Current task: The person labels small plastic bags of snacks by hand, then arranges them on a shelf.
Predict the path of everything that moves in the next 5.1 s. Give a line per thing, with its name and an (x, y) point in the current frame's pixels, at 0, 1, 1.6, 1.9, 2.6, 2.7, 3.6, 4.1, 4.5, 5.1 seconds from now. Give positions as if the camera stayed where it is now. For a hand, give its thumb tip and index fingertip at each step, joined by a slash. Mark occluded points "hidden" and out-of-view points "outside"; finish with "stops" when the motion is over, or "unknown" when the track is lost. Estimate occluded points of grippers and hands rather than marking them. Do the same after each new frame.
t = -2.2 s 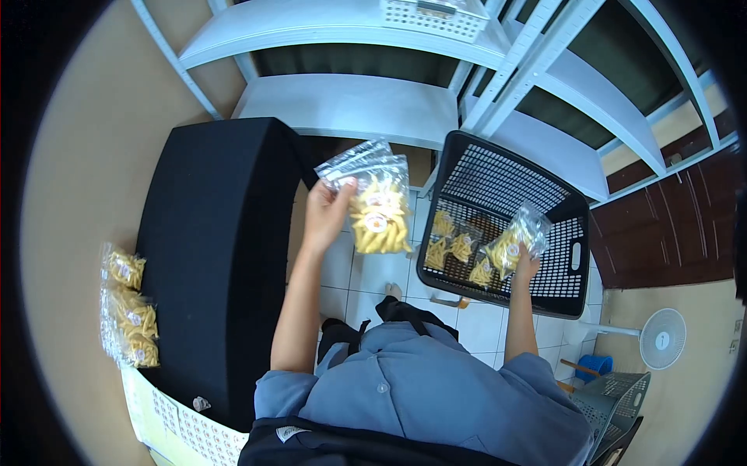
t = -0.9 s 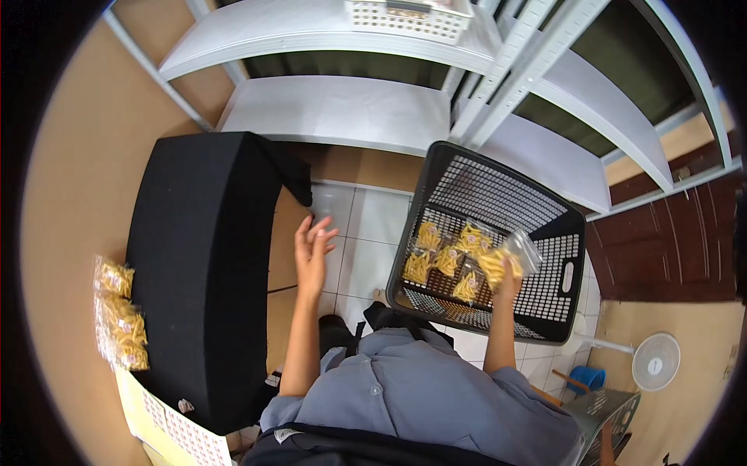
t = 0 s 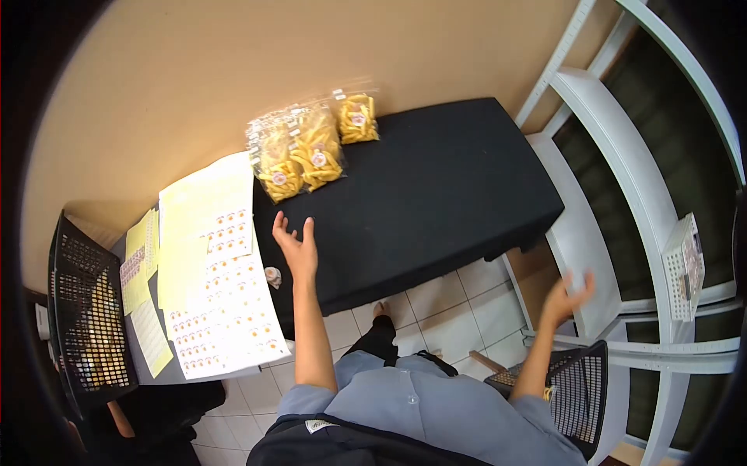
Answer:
bunch of clear yellow snack bags: (317, 157) (386, 172) (554, 419) hidden hidden hidden hidden hidden hidden hidden
bunch of clear yellow snack bags: (279, 174) (294, 179) (522, 295) (583, 389) hidden hidden hidden hidden hidden hidden
bunch of clear yellow snack bags: hidden (318, 137) (318, 137) (318, 137) (318, 137) (318, 137) (313, 142) (445, 195) (582, 379) hidden
bunch of clear yellow snack bags: hidden (274, 148) (274, 148) (274, 148) (274, 148) (274, 148) (275, 147) (278, 140) (294, 154) (589, 426)
left hand: (309, 220)/(281, 213) (307, 183)/(288, 176) (528, 322)/(518, 283) (569, 414)/(578, 375) (426, 260)/(411, 245) (359, 225)/(342, 214) (289, 150)/(249, 146) (296, 148)/(254, 142) (319, 161)/(271, 163) (574, 435)/(600, 405)
right hand: (571, 272)/(590, 273) (387, 181)/(393, 171) (558, 420)/(551, 430) (576, 417)/(577, 402) (566, 318)/(580, 310) (529, 261)/(540, 248) (311, 145)/(328, 132) (458, 197)/(464, 187) (591, 385)/(584, 397) (538, 441)/(543, 443)

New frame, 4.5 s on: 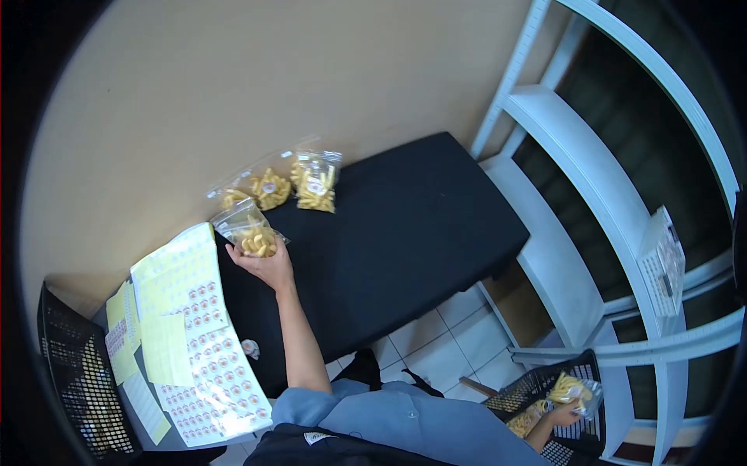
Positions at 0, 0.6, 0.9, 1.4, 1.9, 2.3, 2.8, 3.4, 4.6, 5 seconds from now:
bunch of clear yellow snack bags: (250, 231) (585, 436) (557, 436) hidden hidden hidden hidden hidden hidden hidden
clear bag of yellow snack sticks: (233, 197) (233, 197) (233, 197) (233, 197) (233, 197) (235, 210) (284, 222) (316, 212) (540, 453) outside
clear bag of yellow snack sticks: (270, 188) (270, 188) (270, 188) (270, 188) (270, 188) (270, 188) (270, 188) (345, 214) (530, 451) outside
clear bag of yellow snack sticks: (316, 184) (316, 184) (316, 184) (316, 184) (317, 189) (323, 192) (374, 216) (410, 279) outside outside
clear bag of yellow snack sticks: (300, 170) (300, 170) (300, 170) (300, 170) (300, 170) (300, 170) (368, 179) (405, 246) outside outside
left hand: (275, 236)/(229, 244) (571, 447)/(592, 416) (536, 450)/(565, 420) (402, 302)/(359, 288) (259, 219)/(221, 228) (253, 208)/(225, 215) (301, 221)/(273, 215) (327, 219)/(330, 218) (527, 463)/(535, 445) outside
right hand: (581, 397)/(577, 408) (540, 454)/(546, 454) (552, 459)/(562, 459) (531, 310)/(541, 302) (318, 180)/(339, 166) (327, 176)/(334, 171) (387, 198)/(392, 196) (417, 259)/(428, 254) outside outside

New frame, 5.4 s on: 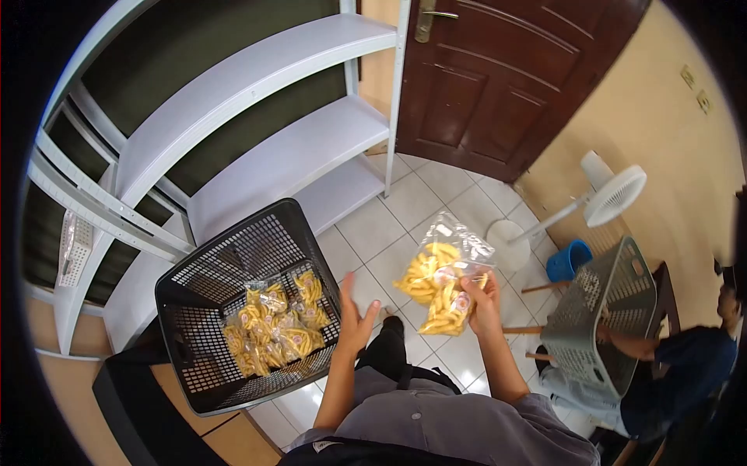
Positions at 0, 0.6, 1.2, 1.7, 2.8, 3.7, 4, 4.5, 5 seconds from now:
clear bag of yellow snack sticks: (451, 301) (354, 135) (202, 98) (133, 141) (126, 191) (123, 183) stops
clear bag of yellow snack sticks: (434, 267) (344, 129) (198, 106) (131, 135) (123, 139) (123, 139) (124, 148) stops
left hand: (381, 304)/(347, 276) (367, 171)/(333, 152) (246, 213)/(219, 229) (278, 340)/(280, 361) (281, 298)/(277, 322) (275, 285)/(270, 308) (281, 288)/(275, 310) (278, 299)/(278, 319) (305, 325)/(281, 350)
right hand: (464, 279)/(471, 266) (358, 135)/(364, 120) (213, 94)/(208, 93) (129, 137)/(138, 137) (123, 177)/(127, 164) (120, 171)/(117, 164) (125, 150)/(127, 149) (158, 154)/(143, 157) (294, 286)/(282, 294)

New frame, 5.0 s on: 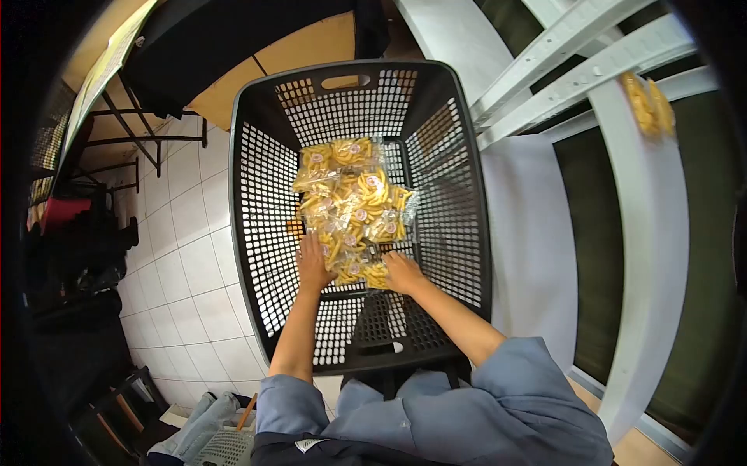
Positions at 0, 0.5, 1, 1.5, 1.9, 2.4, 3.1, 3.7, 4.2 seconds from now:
clear bag of yellow snack sticks: (376, 275) (379, 270) (640, 67) (672, 215) (678, 178) (673, 153) (675, 160) stops
clear bag of yellow snack sticks: hidden (348, 237) (350, 271) (424, 275) (455, 289) (457, 284) (659, 264) (656, 246) (667, 192)
clear bag of yellow snack sticks: hidden (327, 240) (332, 254) (404, 260) (436, 270) (437, 266) (681, 288) (660, 355) (576, 294)
left hand: (338, 273)/(314, 234) (337, 266)/(327, 231) (333, 269)/(331, 246) (404, 283)/(410, 274) (438, 297)/(441, 288) (446, 294)/(439, 268) (682, 318)/(692, 226) (654, 339)/(693, 349) (603, 308)/(573, 240)
right hand: (388, 280)/(386, 257) (391, 278)/(389, 262) (684, 130)/(690, 85) (685, 227)/(694, 194) (682, 190)/(690, 177) (681, 164)/(686, 157) unknown

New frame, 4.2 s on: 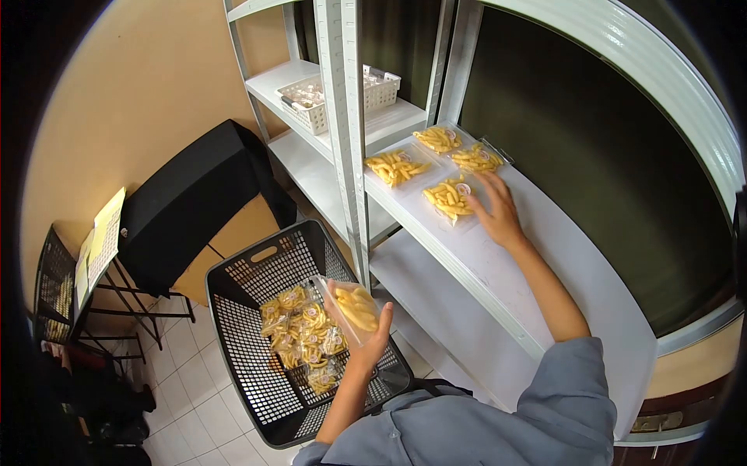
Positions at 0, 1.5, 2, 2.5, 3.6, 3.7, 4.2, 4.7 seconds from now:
clear bag of yellow snack sticks: (451, 198) (430, 194) stops
clear bag of yellow snack sticks: (353, 309) (517, 215) (513, 192) (507, 187) hidden hidden (511, 188) (511, 188)
clear bag of yellow snack sticks: hidden hidden hidden (308, 317) (313, 315) (315, 316) (314, 316) (386, 262)
clear bag of yellow snack sticks: hidden hidden hidden hidden hidden hidden (315, 347) (308, 364)
left hand: (389, 308)/(331, 287) (426, 323)/(376, 280) (363, 351)/(323, 328) (335, 391)/(308, 382) (302, 343)/(304, 346) (304, 343)/(306, 346) (305, 350)/(305, 349) (295, 366)/(292, 361)
right hand: (471, 200)/(484, 172) (542, 201)/(547, 191) (506, 193)/(515, 182) (512, 182)/(518, 169) (320, 322)/(330, 320) (322, 326)/(330, 327) (324, 336)/(327, 336) (398, 300)/(404, 293)

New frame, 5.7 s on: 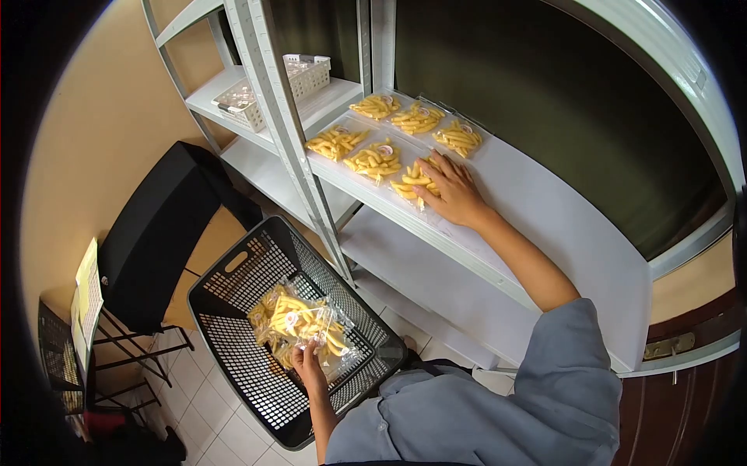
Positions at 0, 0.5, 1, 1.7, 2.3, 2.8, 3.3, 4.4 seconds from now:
clear bag of yellow snack sticks: (292, 319) (294, 312) (398, 210) (529, 200) (508, 164) (497, 156) stops
clear bag of yellow snack sticks: (326, 336) (332, 337) (420, 278) (466, 287) (451, 281) (439, 273) (455, 251) (477, 227)
left hand: (310, 344)/(307, 341) (314, 344)/(312, 340) (395, 278)/(392, 272) (445, 292)/(453, 288) (427, 295)/(436, 291) (416, 292)/(422, 278) (424, 279)/(411, 244) (459, 247)/(456, 228)
right hand: (418, 190)/(422, 159) (446, 146)/(444, 132) (445, 165)/(418, 166) (535, 182)/(525, 166) (505, 181)/(501, 164) (499, 172)/(491, 156) (467, 253)/(452, 199) (504, 244)/(482, 235)

